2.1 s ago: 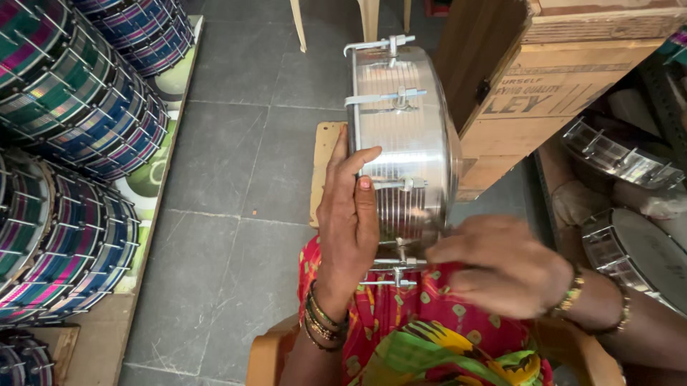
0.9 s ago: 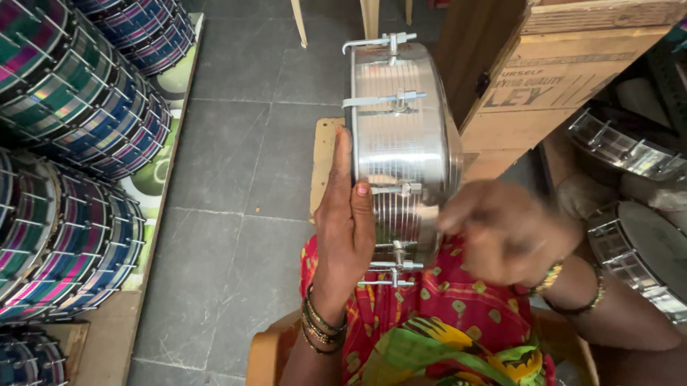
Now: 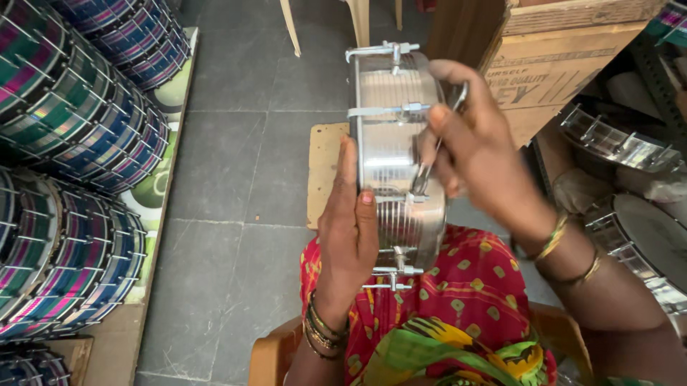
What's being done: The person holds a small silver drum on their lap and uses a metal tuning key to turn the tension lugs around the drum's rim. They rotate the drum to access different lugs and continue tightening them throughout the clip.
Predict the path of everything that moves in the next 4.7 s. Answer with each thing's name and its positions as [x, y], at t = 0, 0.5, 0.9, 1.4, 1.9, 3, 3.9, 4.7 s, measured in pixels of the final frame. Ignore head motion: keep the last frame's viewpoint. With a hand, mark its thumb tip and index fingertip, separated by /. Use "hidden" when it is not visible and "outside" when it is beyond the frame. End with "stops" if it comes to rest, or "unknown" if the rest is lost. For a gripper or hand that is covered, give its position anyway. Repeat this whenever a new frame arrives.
metal wrench: [440, 139] [459, 173] [472, 222] [496, 178] [475, 148] [474, 143] [457, 186] [448, 151]
left hand: [364, 190]/[346, 142] [363, 189]/[348, 142] [360, 189]/[343, 144] [354, 192]/[336, 146] [353, 193]/[334, 146] [367, 199]/[349, 150] [361, 200]/[339, 155] [361, 206]/[339, 160]
right hand: [436, 111]/[434, 80] [442, 173]/[446, 136] [449, 224]/[449, 205] [477, 179]/[478, 139] [475, 133]/[492, 81] [468, 131]/[475, 77] [429, 185]/[429, 154] [446, 128]/[444, 85]

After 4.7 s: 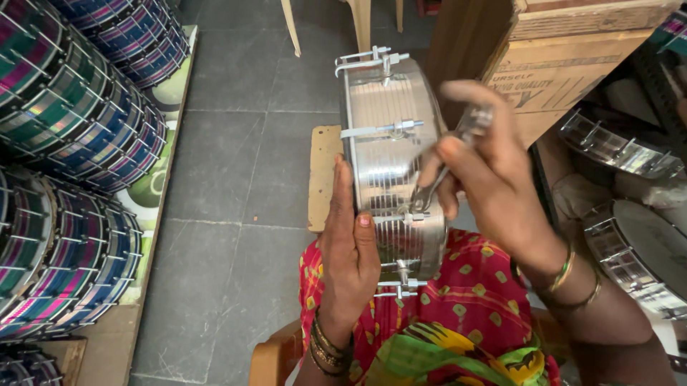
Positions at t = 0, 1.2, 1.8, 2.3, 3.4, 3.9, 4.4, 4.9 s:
small silver drum: [394, 169] [402, 168] [399, 170] [395, 169] [392, 172] [379, 233] [368, 255] [305, 209]
metal wrench: [451, 159] [517, 194] [502, 198] [464, 177] [451, 165] [435, 173] [421, 180] [408, 186]
left hand: [363, 213]/[340, 166] [372, 218]/[354, 171] [368, 221]/[349, 174] [369, 221]/[347, 174] [378, 222]/[350, 178] [403, 215]/[381, 195] [373, 223]/[345, 197] [299, 220]/[253, 188]
right hand: [450, 136]/[448, 92] [506, 178]/[544, 131] [489, 204]/[509, 154] [462, 165]/[472, 114] [447, 160]/[448, 114] [353, 193]/[353, 179] unknown

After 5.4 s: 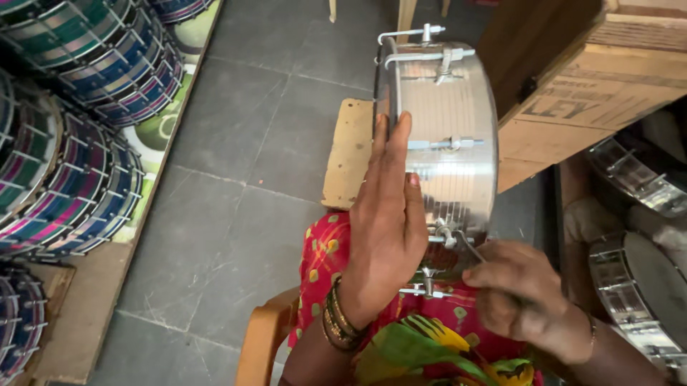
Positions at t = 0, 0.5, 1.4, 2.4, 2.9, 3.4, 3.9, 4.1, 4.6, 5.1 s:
small silver drum: [438, 161] [456, 165] [459, 179] [441, 146] [442, 122] [454, 150] [452, 147] [455, 146] [473, 144] [473, 150]
metal wrench: [494, 273] [598, 257] [560, 194] [529, 136] [524, 134] [502, 222] [510, 213] [512, 211] [575, 187] [545, 166]
left hand: [406, 175]/[399, 112] [420, 174]/[413, 108] [426, 203]/[418, 139] [407, 146]/[406, 93] [409, 142]/[401, 93] [439, 146]/[421, 76] [449, 122]/[454, 87] [465, 101]/[463, 83] [474, 99]/[474, 88] [482, 112]/[481, 101]
right hand: [524, 298]/[477, 266] [583, 246]/[622, 215] [558, 176]/[573, 137] [558, 98]/[559, 81] [557, 98]/[560, 82] [512, 197]/[517, 173] [520, 183]/[518, 161] [520, 180]/[516, 159] [592, 164]/[614, 135] [535, 137]/[543, 108]

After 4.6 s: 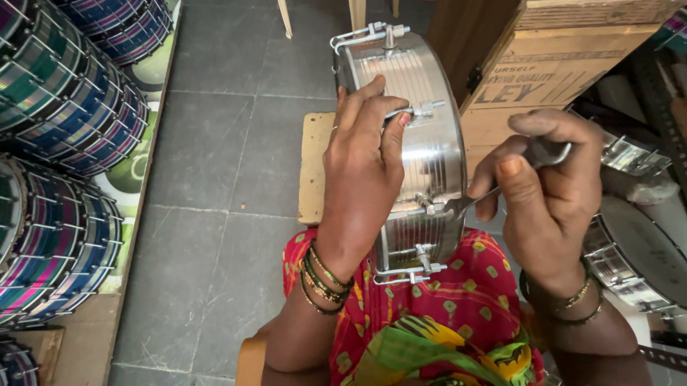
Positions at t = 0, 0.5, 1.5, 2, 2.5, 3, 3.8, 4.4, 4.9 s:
metal wrench: [505, 182] [476, 166] [461, 145] [446, 230] [471, 159] [446, 233] [511, 228] [489, 135] [445, 137]
left hand: [401, 115]/[400, 104] [411, 125]/[409, 114] [393, 107]/[389, 99] [395, 103]/[392, 92] [407, 110]/[402, 103] [417, 101]/[405, 81] [405, 95]/[394, 95] [400, 102]/[389, 94] [400, 103]/[387, 93]
right hand: [513, 159]/[528, 129] [461, 141]/[463, 114] [458, 116]/[451, 82] [442, 276]/[448, 274] [463, 152]/[465, 114] [417, 253]/[425, 256] [484, 231]/[509, 231] [490, 116]/[501, 62] [441, 114]/[437, 69]

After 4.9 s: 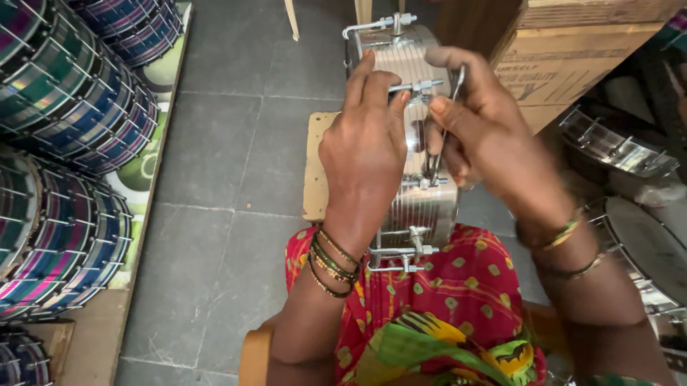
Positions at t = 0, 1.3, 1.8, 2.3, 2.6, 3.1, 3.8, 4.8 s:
small silver drum: [407, 144] [409, 144] [411, 142] [413, 142] [413, 141] [416, 144] stops
metal wrench: [447, 127] [452, 127] [477, 180] [528, 174] [483, 150] [485, 210] [475, 223] [469, 191]
left hand: [402, 93]/[390, 83] [401, 99]/[390, 87] [401, 98]/[394, 89] [397, 103]/[396, 89] [398, 107]/[396, 89] [397, 110]/[399, 97] [403, 111]/[407, 100] [405, 116]/[406, 101]
right hand: [442, 103]/[439, 60] [440, 112]/[442, 62] [461, 177]/[481, 139] [510, 151]/[541, 102] [478, 141]/[495, 91] [470, 209]/[491, 184] [487, 214]/[468, 182] [451, 180]/[462, 138]

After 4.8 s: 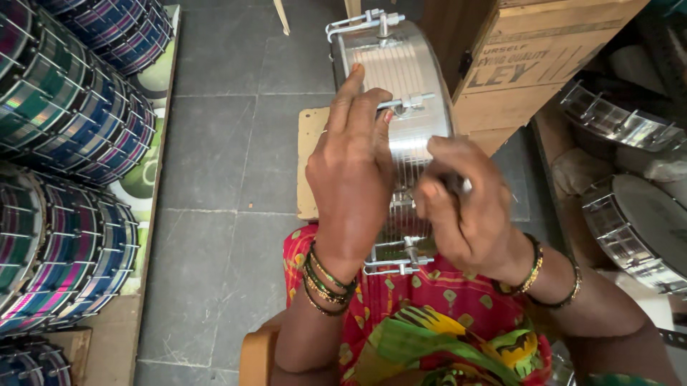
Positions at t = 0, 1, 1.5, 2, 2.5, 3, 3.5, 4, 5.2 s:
small silver drum: [397, 143] [397, 139] [395, 150] [393, 125] [404, 122] [393, 145] [394, 149] [386, 141] [370, 151]
metal wrench: [449, 187] [455, 180] [438, 158] [435, 140] [470, 160] [502, 129] [443, 126] [444, 178] [420, 156]
left hand: [381, 113]/[380, 98] [387, 115]/[385, 98] [384, 124]/[385, 106] [381, 111]/[383, 92] [397, 116]/[399, 98] [384, 161]/[385, 144] [388, 195]/[391, 178] [373, 189]/[382, 172] [326, 92]/[303, 66]
right hand: [430, 176]/[437, 133] [438, 179]/[451, 138] [420, 159]/[422, 105] [423, 141]/[428, 90] [463, 160]/[483, 116] [501, 120]/[542, 63] [431, 102]/[433, 50] [431, 171]/[444, 138] [407, 160]/[405, 128]

